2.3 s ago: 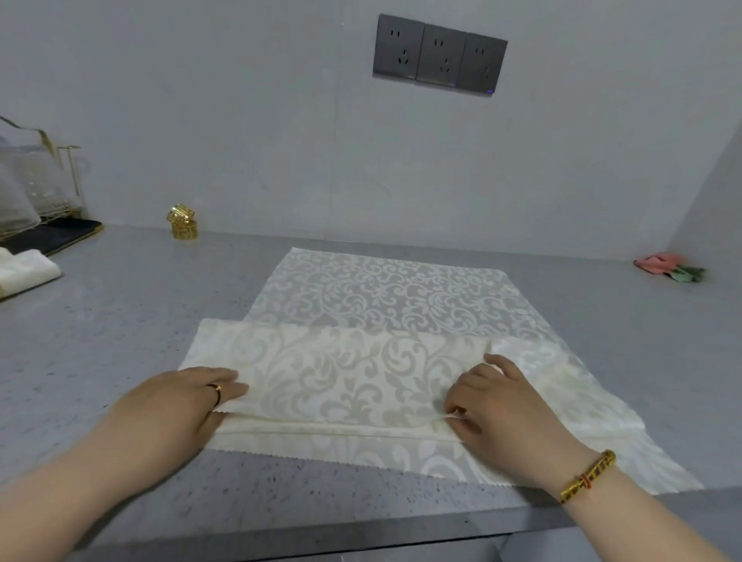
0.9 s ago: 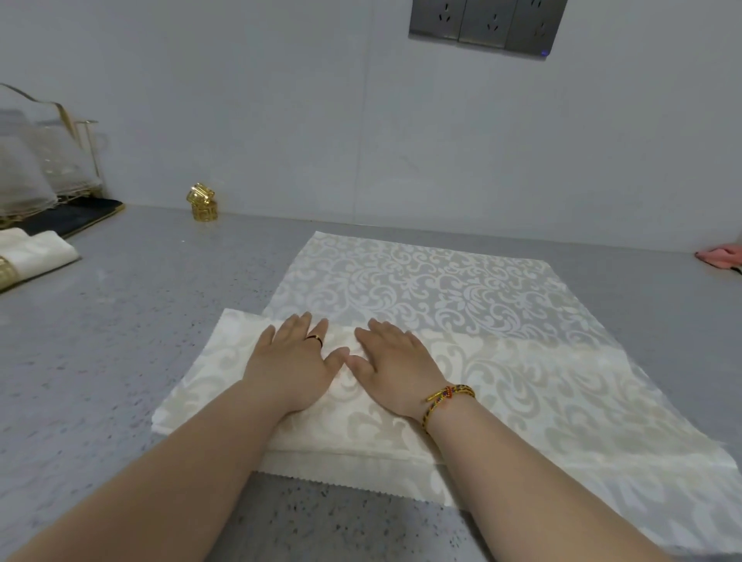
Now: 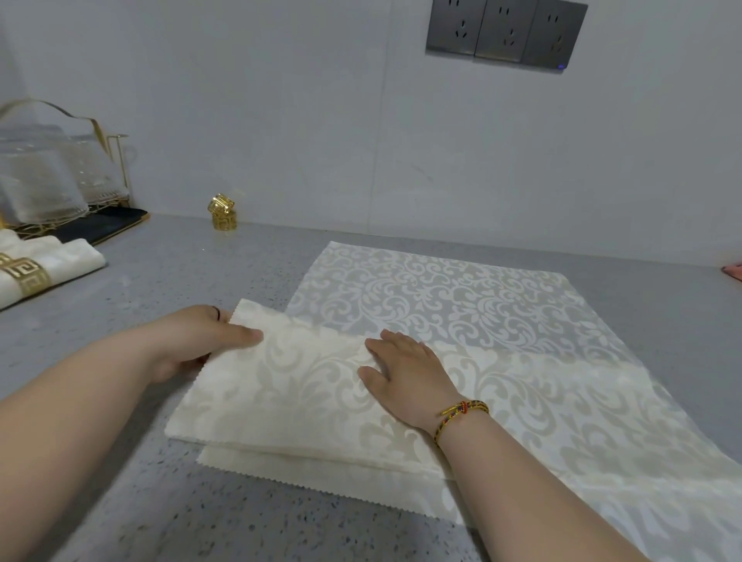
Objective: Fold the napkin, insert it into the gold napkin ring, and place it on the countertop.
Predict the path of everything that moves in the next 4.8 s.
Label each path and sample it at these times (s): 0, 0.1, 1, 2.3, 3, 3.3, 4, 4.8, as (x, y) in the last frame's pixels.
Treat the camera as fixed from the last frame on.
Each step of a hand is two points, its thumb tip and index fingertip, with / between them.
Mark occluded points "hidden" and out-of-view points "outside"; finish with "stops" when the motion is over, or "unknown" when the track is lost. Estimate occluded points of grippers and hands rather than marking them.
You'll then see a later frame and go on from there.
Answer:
cream patterned napkin: (423, 403) (422, 402) (340, 408) (465, 401) (467, 399) (467, 389) (417, 360) (365, 378)
left hand: (263, 340)/(255, 350) (250, 356)/(230, 375) (236, 235)/(238, 252) (428, 446)/(423, 356) (457, 477)/(439, 472) (461, 393)/(422, 420) (406, 418)/(377, 422) (301, 413)/(312, 405)
right hand: (359, 362)/(360, 332) (358, 361)/(359, 330) (292, 323)/(275, 329) (542, 377)/(562, 382) (550, 379)/(567, 332) (510, 470)/(492, 421) (410, 449)/(434, 449) (444, 437)/(434, 424)

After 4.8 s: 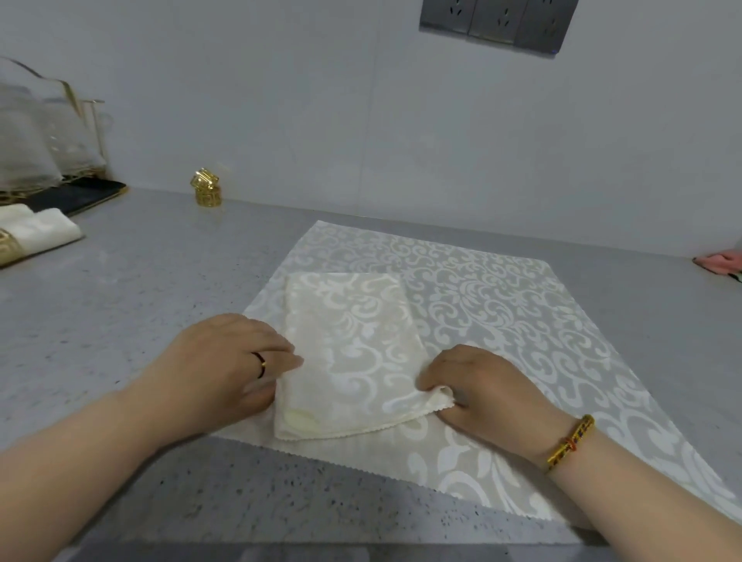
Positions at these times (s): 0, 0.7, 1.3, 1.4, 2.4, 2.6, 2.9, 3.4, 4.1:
cream patterned napkin: (351, 353) (350, 331) (349, 329) (349, 330) (353, 322) (350, 316) (348, 312) stops
left hand: (288, 385)/(299, 378) (290, 370)/(247, 378) (300, 372)/(277, 354) (301, 371)/(293, 357) (311, 340)/(310, 354) (306, 323)/(270, 346) (308, 312)/(260, 335) (300, 298)/(267, 316) (309, 326)/(330, 284)
right hand: (427, 410)/(418, 397) (412, 358)/(452, 365) (405, 358)/(419, 336) (414, 370)/(406, 322) (408, 359)/(405, 363) (410, 346)/(414, 355) (409, 323)/(420, 346) (399, 299)/(427, 320) (400, 346)/(390, 318)

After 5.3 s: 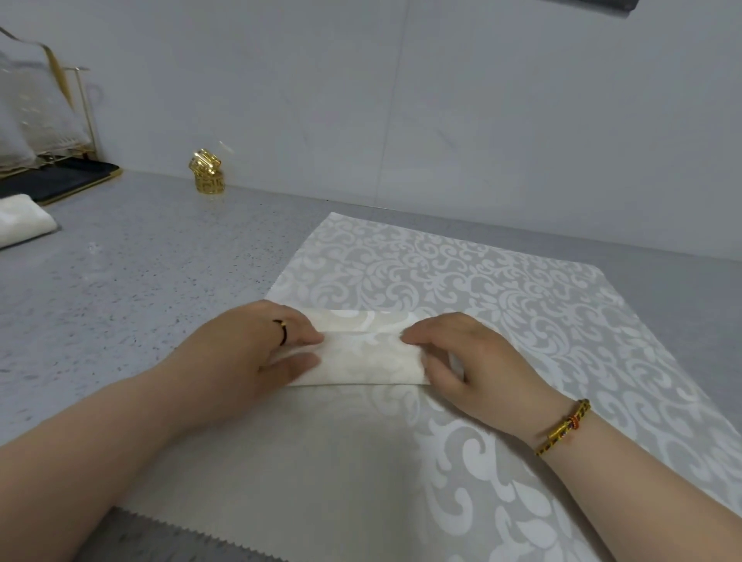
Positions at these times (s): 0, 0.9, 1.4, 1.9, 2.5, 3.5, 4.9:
cream patterned napkin: (364, 350) (361, 363) (374, 372) (376, 373) (389, 370) (66, 288) (47, 282)
left hand: (338, 370)/(348, 337) (305, 313)/(318, 309) (336, 396)/(373, 346) (366, 382)/(364, 368) (421, 364)/(419, 334) (133, 257)/(134, 237) (114, 263)/(113, 249)
right hand: (419, 356)/(397, 337) (412, 329)/(405, 320) (410, 387)/(402, 364) (413, 377)/(411, 379) (418, 364)/(428, 355) (414, 350)/(378, 327) (206, 148)/(208, 150)

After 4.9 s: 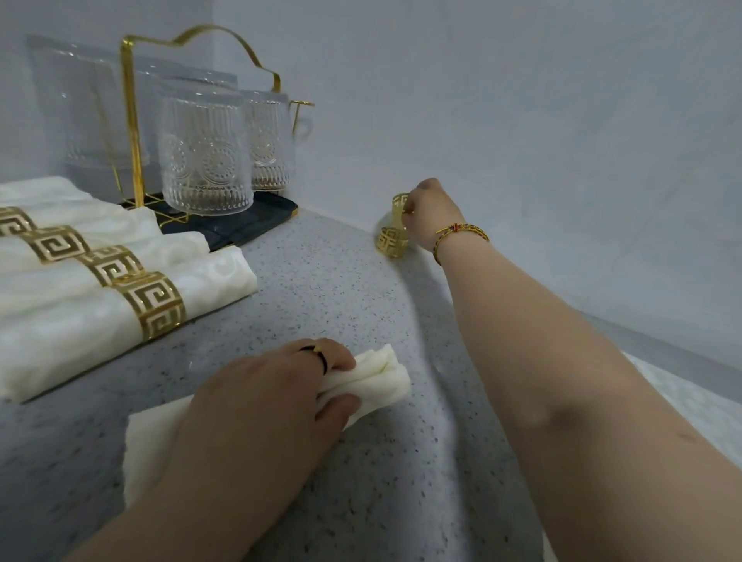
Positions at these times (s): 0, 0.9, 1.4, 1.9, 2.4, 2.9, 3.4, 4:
gold napkin ring: (402, 210) outside outside outside outside outside hidden outside
left hand: (356, 395)/(360, 374) (437, 467)/(433, 414) outside outside outside outside outside outside
right hand: (413, 210)/(409, 210) outside outside outside outside outside outside outside

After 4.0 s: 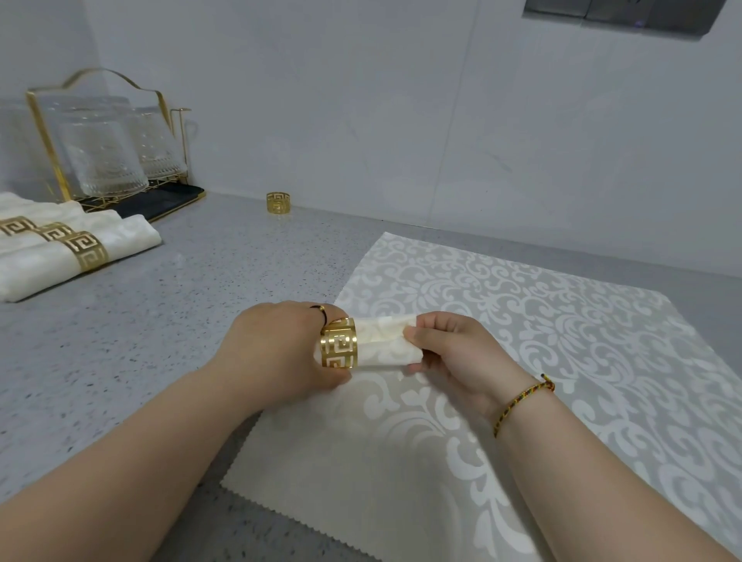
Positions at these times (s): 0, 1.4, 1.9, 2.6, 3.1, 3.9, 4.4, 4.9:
cream patterned napkin: (348, 345) (335, 356) (276, 369) outside outside outside outside hidden
cream patterned napkin: (508, 353) (508, 353) (508, 353) (508, 353) (508, 353) (508, 353) (514, 371) (524, 370)
gold napkin ring: (339, 344) (355, 359) (307, 369) outside outside outside hidden hidden
left hand: (359, 348)/(361, 309) (344, 374)/(331, 339) (297, 389)/(303, 324) outside outside (141, 512)/(241, 352) (309, 500)/(330, 462) (334, 389)/(318, 402)
right hand: (399, 331)/(402, 338) (346, 374)/(340, 330) (321, 391)/(313, 330) outside outside (264, 393)/(261, 325) (385, 533)/(375, 414) (450, 508)/(423, 460)

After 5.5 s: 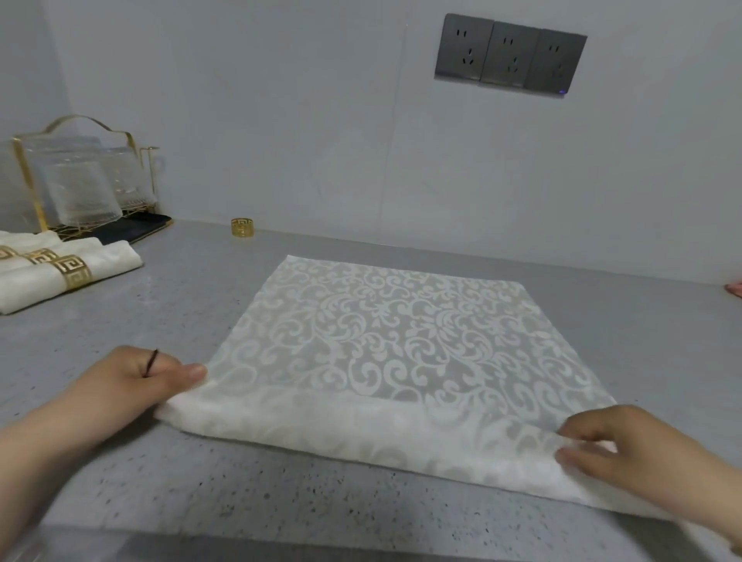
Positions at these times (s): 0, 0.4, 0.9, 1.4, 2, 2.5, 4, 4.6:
cream patterned napkin: (400, 365) (387, 363) (367, 338) (367, 338) (355, 315) (355, 315) (352, 343) (338, 328)
left hand: (230, 361)/(171, 408) (209, 400)/(203, 382) (231, 309)/(214, 316) (333, 336)/(339, 356) (321, 363)/(332, 321) (322, 398)/(334, 344) (293, 380)/(332, 338) (292, 384)/(333, 337)
right hand: (545, 448)/(548, 463) (560, 402)/(556, 416) (495, 318)/(483, 320) (489, 312)/(482, 313) (352, 371)/(338, 327) (365, 329)/(357, 328) (389, 283)/(386, 276) (384, 260)/(386, 257)

